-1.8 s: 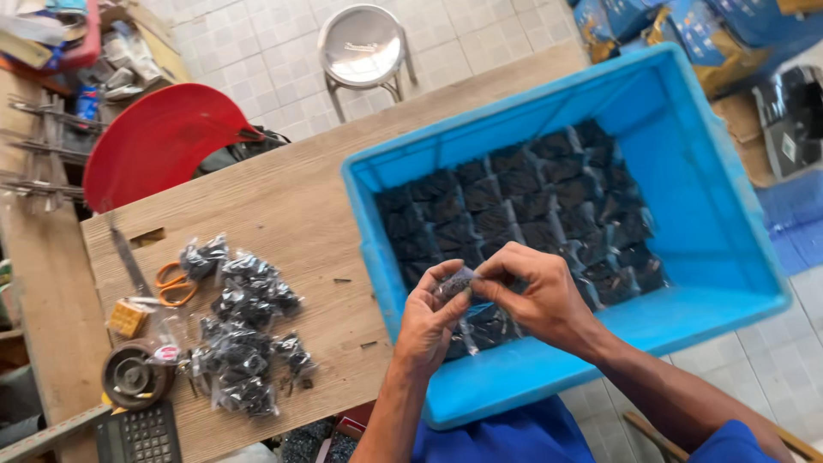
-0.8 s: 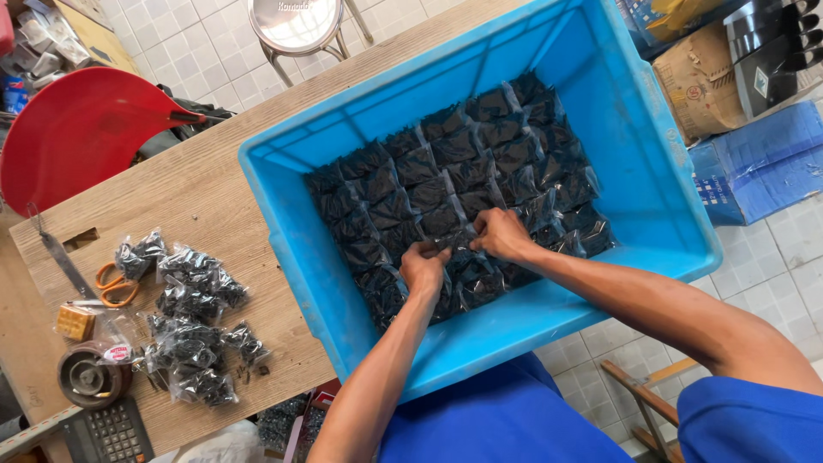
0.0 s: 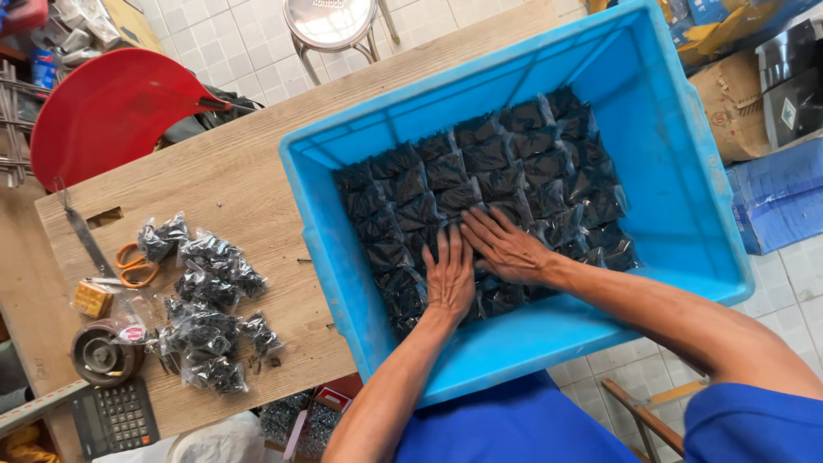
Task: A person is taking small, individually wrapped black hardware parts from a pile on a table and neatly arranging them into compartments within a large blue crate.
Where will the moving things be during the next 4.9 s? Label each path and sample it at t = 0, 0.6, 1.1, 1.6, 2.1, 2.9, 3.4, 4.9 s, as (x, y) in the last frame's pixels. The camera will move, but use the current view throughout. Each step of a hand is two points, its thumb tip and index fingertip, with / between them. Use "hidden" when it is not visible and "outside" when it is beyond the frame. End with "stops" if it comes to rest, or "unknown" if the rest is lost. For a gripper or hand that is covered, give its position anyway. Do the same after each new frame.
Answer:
small clear bag of black hardware: hidden hidden hidden (510, 218) (510, 218) (510, 218) (465, 243) (475, 253)
left hand: (467, 256)/(464, 236) (448, 227)/(431, 203) (432, 213)/(399, 191) (440, 200)/(409, 172) (482, 192)/(446, 156) (500, 206)/(473, 173) (455, 250)/(451, 258) (455, 248)/(457, 256)
right hand: (475, 257)/(460, 225) (452, 250)/(443, 212) (445, 250)/(435, 213) (453, 202)/(452, 159) (516, 158)/(530, 117) (506, 196)/(507, 161) (478, 264)/(479, 256) (466, 254)/(468, 246)

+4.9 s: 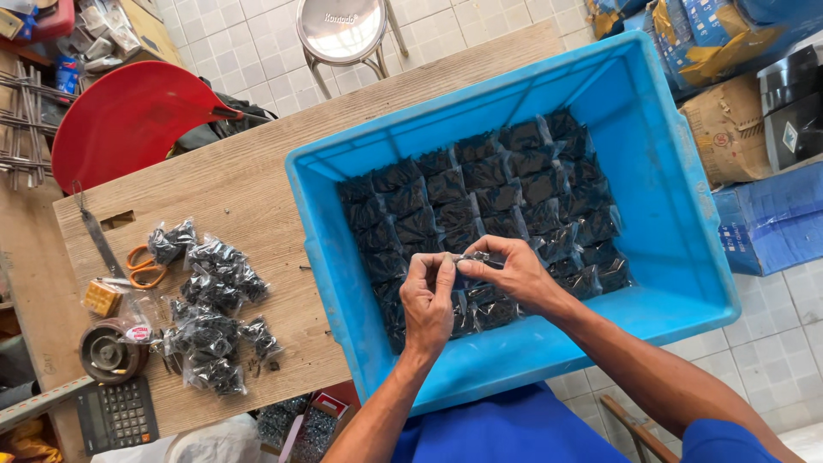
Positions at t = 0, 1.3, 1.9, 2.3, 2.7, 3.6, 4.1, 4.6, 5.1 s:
small clear bag of black hardware: (465, 264) (469, 269) (471, 277) (472, 267) (466, 264) (474, 271) (478, 260) (481, 249) (481, 249)
left hand: (447, 259)/(450, 266) (475, 258)/(473, 259) (478, 285)/(466, 275) (477, 274)/(463, 264) (475, 272)/(456, 253) (462, 277)/(445, 266) (508, 250)/(493, 214) (486, 225)/(449, 189) (471, 213)/(421, 185)
right hand: (458, 264)/(461, 257) (475, 262)/(476, 252) (483, 280)/(490, 273) (477, 272)/(485, 262) (479, 254)/(484, 251) (492, 258)/(498, 257) (466, 230)/(468, 193) (502, 187)/(507, 152) (510, 189)/(524, 149)

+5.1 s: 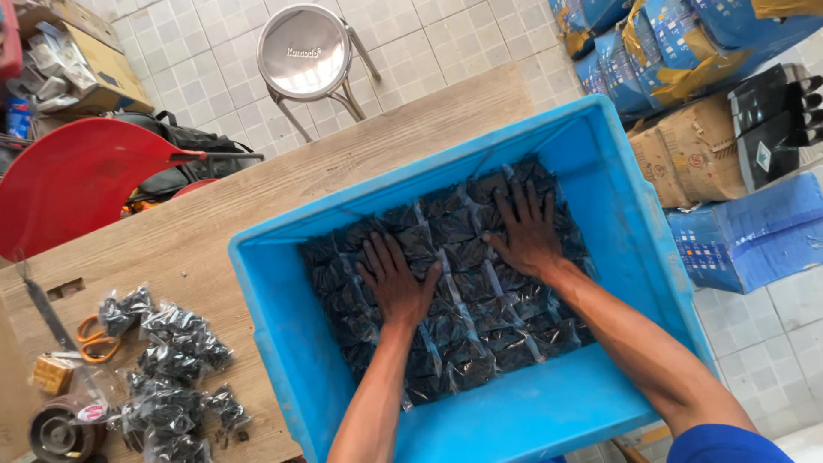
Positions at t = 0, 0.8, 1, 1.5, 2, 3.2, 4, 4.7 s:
small clear bag of black hardware: (216, 354) (216, 354) (216, 354) (216, 354) (239, 326) (430, 328) (433, 335) (424, 330)
left hand: (443, 264)/(390, 236) (400, 279)/(349, 263) (408, 286)/(357, 266) (246, 345)/(252, 330) (234, 352)/(237, 344) (378, 319)/(396, 301) (446, 327)/(434, 312) (426, 309)/(425, 304)
right hand: (483, 236)/(495, 193) (448, 287)/(441, 245) (443, 304)/(433, 261) (256, 366)/(233, 332) (245, 341)/(261, 320) (443, 340)/(435, 303) (429, 355)/(430, 332) (420, 331)/(425, 316)

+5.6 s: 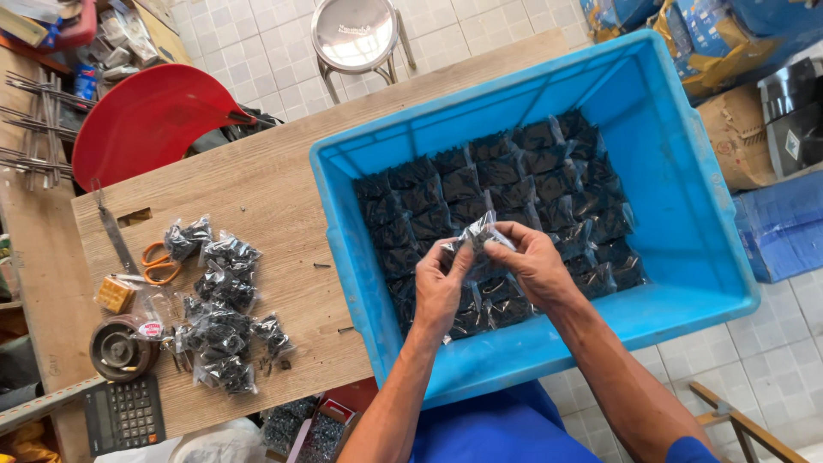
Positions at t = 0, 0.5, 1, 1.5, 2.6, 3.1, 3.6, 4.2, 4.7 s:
small clear bag of black hardware: (472, 242) (470, 237) (471, 236) (477, 247) (484, 254) (480, 252) (485, 245) (481, 249) (480, 259)
left hand: (475, 243)/(474, 239) (468, 242)/(464, 250) (462, 234)/(462, 238) (463, 238)/(467, 244) (484, 256)/(474, 239) (487, 268)/(461, 236) (480, 258)/(477, 245) (476, 263)/(469, 244) (489, 274)/(475, 251)
right hand: (483, 246)/(484, 227) (482, 246)/(490, 245) (484, 252)/(489, 242) (478, 260)/(485, 238) (485, 256)/(482, 244) (492, 260)/(494, 243) (493, 246)/(496, 240) (495, 256)/(495, 238) (488, 254)/(484, 241)

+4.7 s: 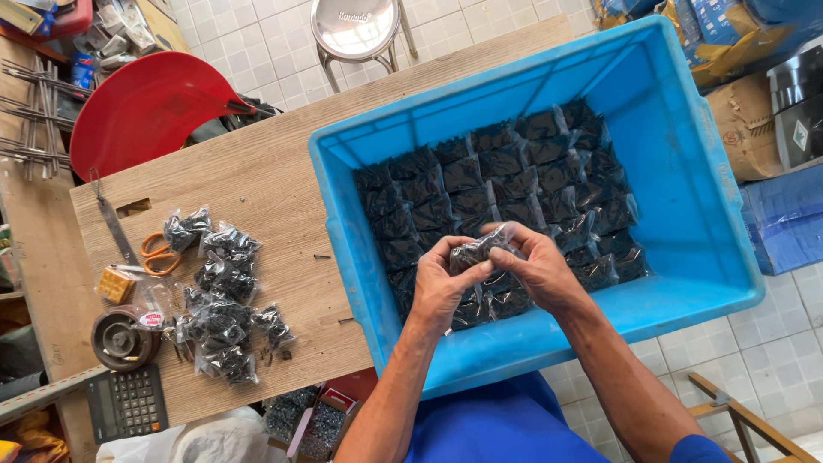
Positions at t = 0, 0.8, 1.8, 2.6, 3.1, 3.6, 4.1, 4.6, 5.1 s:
small clear bag of black hardware: (481, 251) (486, 241) (469, 239) (467, 239) (467, 239) (469, 241) (479, 245) (458, 256) (482, 238)
left hand: (490, 267)/(476, 243) (476, 249)/(472, 233) (448, 234)/(456, 242) (456, 241)/(451, 234) (463, 240)/(460, 232) (470, 249)/(456, 241) (465, 245)/(464, 241) (393, 245)/(464, 218) (509, 289)/(468, 212)
right hand: (489, 247)/(486, 233) (481, 255)/(486, 238) (467, 244)/(467, 237) (484, 248)/(487, 206) (468, 257)/(475, 245) (475, 257)/(494, 216) (468, 256)/(479, 233) (434, 295)/(450, 227) (502, 225)/(474, 205)

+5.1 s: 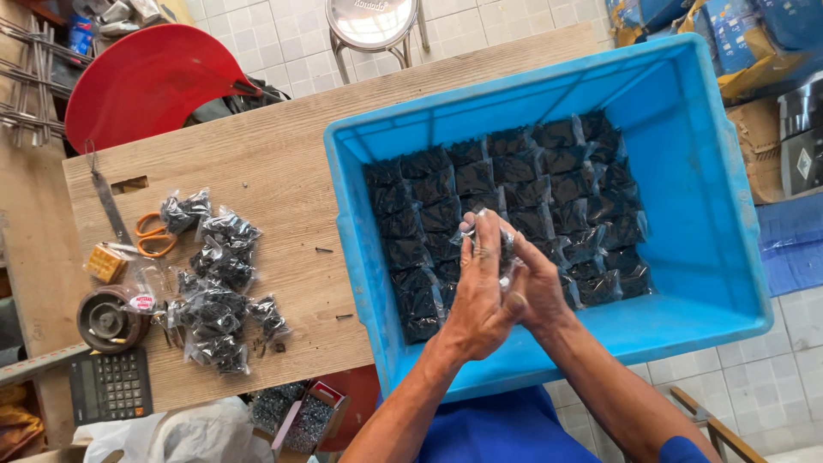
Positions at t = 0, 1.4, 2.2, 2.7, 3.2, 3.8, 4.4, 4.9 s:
small clear bag of black hardware: (495, 244) (533, 229) (604, 264) (606, 258) (589, 253) hidden hidden hidden
small clear bag of black hardware: (230, 231) (230, 231) (230, 231) (230, 231) (230, 231) (231, 222) (252, 251) (467, 249)
left hand: (527, 303)/(485, 218) (533, 233)/(521, 228) (602, 273)/(590, 257) (603, 281)/(605, 275) (543, 273)/(527, 251) (219, 314)/(231, 311) (268, 241)/(268, 235) (476, 278)/(459, 244)
right hand: (516, 233)/(487, 209) (547, 231)/(548, 216) (619, 278)/(626, 257) (629, 258)/(626, 254) (600, 264)/(613, 247) (239, 230)/(249, 213) (262, 286)/(266, 240) (481, 244)/(483, 230)

